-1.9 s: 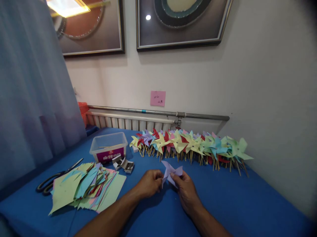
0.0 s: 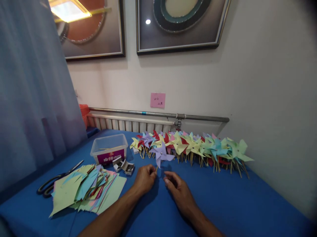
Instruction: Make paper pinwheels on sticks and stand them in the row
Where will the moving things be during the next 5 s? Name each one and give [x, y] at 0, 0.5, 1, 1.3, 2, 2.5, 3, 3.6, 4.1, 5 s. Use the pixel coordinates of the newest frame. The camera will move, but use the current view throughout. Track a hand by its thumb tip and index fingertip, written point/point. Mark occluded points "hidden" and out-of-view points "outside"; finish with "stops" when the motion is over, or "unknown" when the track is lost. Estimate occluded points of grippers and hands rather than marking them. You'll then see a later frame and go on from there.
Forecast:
purple paper pinwheel on a stick: [161, 154] [147, 138] stops
pale yellow pinwheel paper: [65, 191] [65, 191] [65, 191] [65, 191] [65, 191] [65, 191] [65, 191] [65, 191] [65, 188] [158, 164]
left hand: [154, 172]/[155, 175] [143, 155]/[145, 156] [141, 153]/[142, 154] [140, 152]/[141, 153] [141, 152]/[142, 153] [141, 151]/[141, 152] [156, 184]/[155, 188] [54, 224]/[55, 213] [70, 195]/[66, 188] [153, 159]/[149, 162]
right hand: [165, 178]/[162, 172] [163, 181]/[160, 178] [163, 180]/[159, 178] [162, 180]/[159, 179] [162, 181]/[160, 181] [165, 178]/[162, 180] [166, 176]/[165, 182] [164, 177]/[164, 183] [163, 177]/[164, 183] [166, 175]/[165, 177]

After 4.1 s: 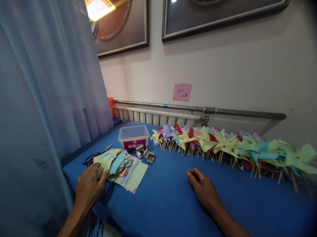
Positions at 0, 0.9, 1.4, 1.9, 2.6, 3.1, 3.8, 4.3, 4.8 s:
pale yellow pinwheel paper: [103, 163] [183, 157] [185, 164] [187, 170] [189, 170] [190, 169] [193, 173] [194, 174] [197, 175]
left hand: [105, 170]/[102, 164] [176, 152]/[173, 154] [180, 159]/[175, 161] [185, 165]/[180, 166] [183, 163]/[178, 163] [184, 162]/[180, 162] [187, 163]/[181, 163] [188, 165]/[180, 165] [182, 172]/[190, 173]
right hand: [187, 171]/[187, 177] [190, 170]/[188, 172] [194, 167]/[192, 168] [196, 167]/[196, 171] [196, 167]/[196, 172] [197, 167]/[194, 171] [194, 169]/[189, 168] [192, 170]/[188, 167] [196, 167]/[189, 169]

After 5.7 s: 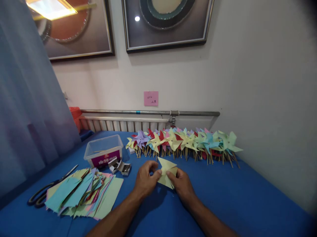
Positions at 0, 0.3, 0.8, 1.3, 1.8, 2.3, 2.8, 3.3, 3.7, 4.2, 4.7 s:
pale yellow pinwheel paper: [166, 173] [163, 176] [163, 175] [164, 176] [163, 175] [163, 178] [163, 180] [163, 180] [163, 179] [160, 176] [158, 175]
left hand: [159, 171]/[159, 167] [162, 174]/[158, 175] [162, 172]/[156, 175] [162, 172]/[157, 176] [162, 174]/[157, 176] [162, 177]/[157, 177] [162, 178]/[158, 178] [163, 176]/[159, 177] [165, 175]/[158, 177] [161, 172]/[157, 173] [160, 170]/[155, 171]
right hand: [165, 170]/[165, 171] [162, 174]/[163, 176] [162, 173]/[160, 171] [162, 173]/[161, 170] [162, 173]/[161, 170] [173, 163]/[165, 170] [163, 171]/[166, 172] [162, 173]/[166, 171] [163, 174]/[166, 172] [164, 171]/[163, 169] [163, 173]/[161, 169]

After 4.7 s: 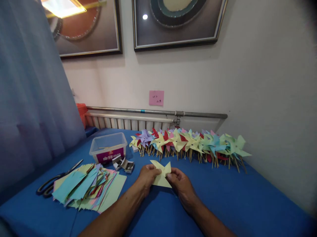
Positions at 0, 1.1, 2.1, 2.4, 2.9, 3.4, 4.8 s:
left hand: [163, 170]/[159, 171] [167, 173]/[160, 174] [167, 172]/[161, 174] [166, 173]/[161, 174] [166, 173]/[161, 174] [166, 172]/[162, 174] [168, 175]/[167, 172]

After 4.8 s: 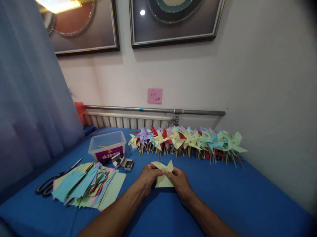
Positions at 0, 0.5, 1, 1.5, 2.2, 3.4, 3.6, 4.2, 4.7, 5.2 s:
pale yellow pinwheel paper: [164, 174] [164, 174] [156, 167] [160, 166] [159, 165] [162, 167] [162, 167] [163, 168] [164, 169] [165, 172]
left hand: [167, 172]/[166, 169] [166, 172]/[167, 169] [157, 163]/[157, 162] [163, 166]/[164, 165] [162, 165]/[162, 165] [164, 169]/[165, 166] [165, 168]/[164, 166] [166, 168]/[165, 166] [167, 170]/[167, 167] [167, 172]/[168, 170]
right hand: [163, 169]/[162, 169] [163, 170]/[162, 170] [164, 179]/[159, 167] [165, 168]/[163, 172] [163, 174]/[161, 176] [166, 169]/[168, 176] [165, 169]/[168, 176] [166, 169]/[169, 176] [165, 168]/[165, 169] [164, 170]/[163, 169]

